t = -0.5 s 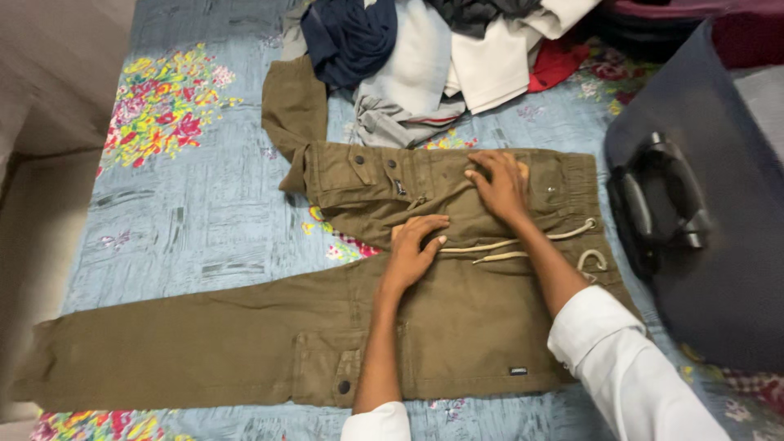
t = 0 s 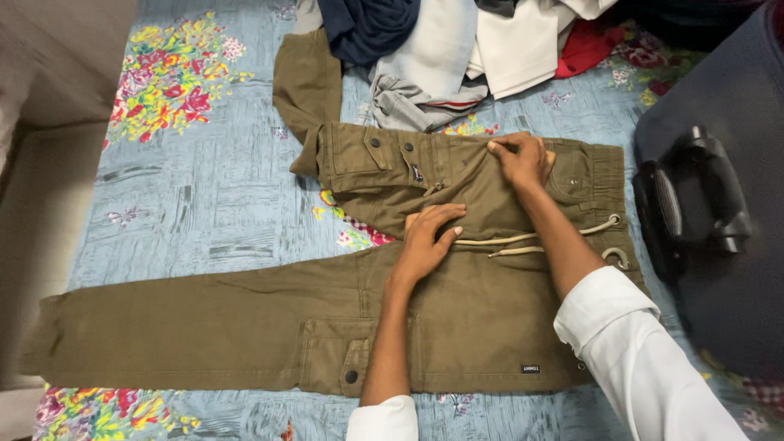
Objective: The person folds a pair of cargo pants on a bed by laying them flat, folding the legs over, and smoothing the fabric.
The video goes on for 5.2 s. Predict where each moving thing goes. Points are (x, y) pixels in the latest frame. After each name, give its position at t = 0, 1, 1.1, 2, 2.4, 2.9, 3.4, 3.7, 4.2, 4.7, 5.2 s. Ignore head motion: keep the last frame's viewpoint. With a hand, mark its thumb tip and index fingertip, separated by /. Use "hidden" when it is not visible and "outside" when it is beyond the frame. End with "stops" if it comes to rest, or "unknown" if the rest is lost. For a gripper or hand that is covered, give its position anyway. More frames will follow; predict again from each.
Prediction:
olive green cargo pants: (441, 265) (438, 261) (439, 260) (435, 260) (433, 260) (425, 257) stops
left hand: (459, 231)/(461, 214) (423, 207)/(420, 195) (427, 208)/(421, 192) (401, 201)/(383, 186) (402, 204)/(381, 184) (345, 200)/(325, 193) (380, 201)/(356, 189) (376, 206)/(342, 184) (373, 196)/(340, 203) (370, 205)/(327, 194) (343, 205)/(320, 209)
right hand: (490, 147)/(496, 143) (489, 144)/(495, 145) (490, 145)/(496, 145) (477, 165)/(475, 154) (430, 198)/(429, 180) (435, 186)/(437, 180) stops

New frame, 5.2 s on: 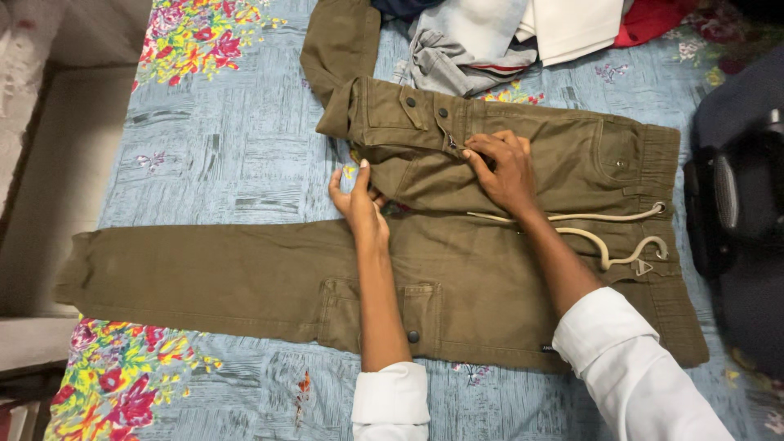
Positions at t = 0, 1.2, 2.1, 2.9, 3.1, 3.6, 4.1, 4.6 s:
olive green cargo pants: (443, 230) (445, 231) (444, 232) (442, 232) (439, 232) (431, 236) (427, 227) (423, 223)
left hand: (365, 169)/(341, 171) (335, 170)/(332, 167) (331, 167)/(303, 173) (342, 172)/(288, 169) (348, 172)/(282, 166) (362, 182)/(306, 152) (355, 173)/(299, 150) (354, 174)/(311, 148)
right hand: (466, 154)/(468, 146) (466, 154)/(468, 149) (467, 156)/(469, 150) (465, 159)/(467, 153) (438, 168)/(439, 135) (395, 158)/(384, 143) (333, 110)/(320, 101) (318, 128)/(280, 119)

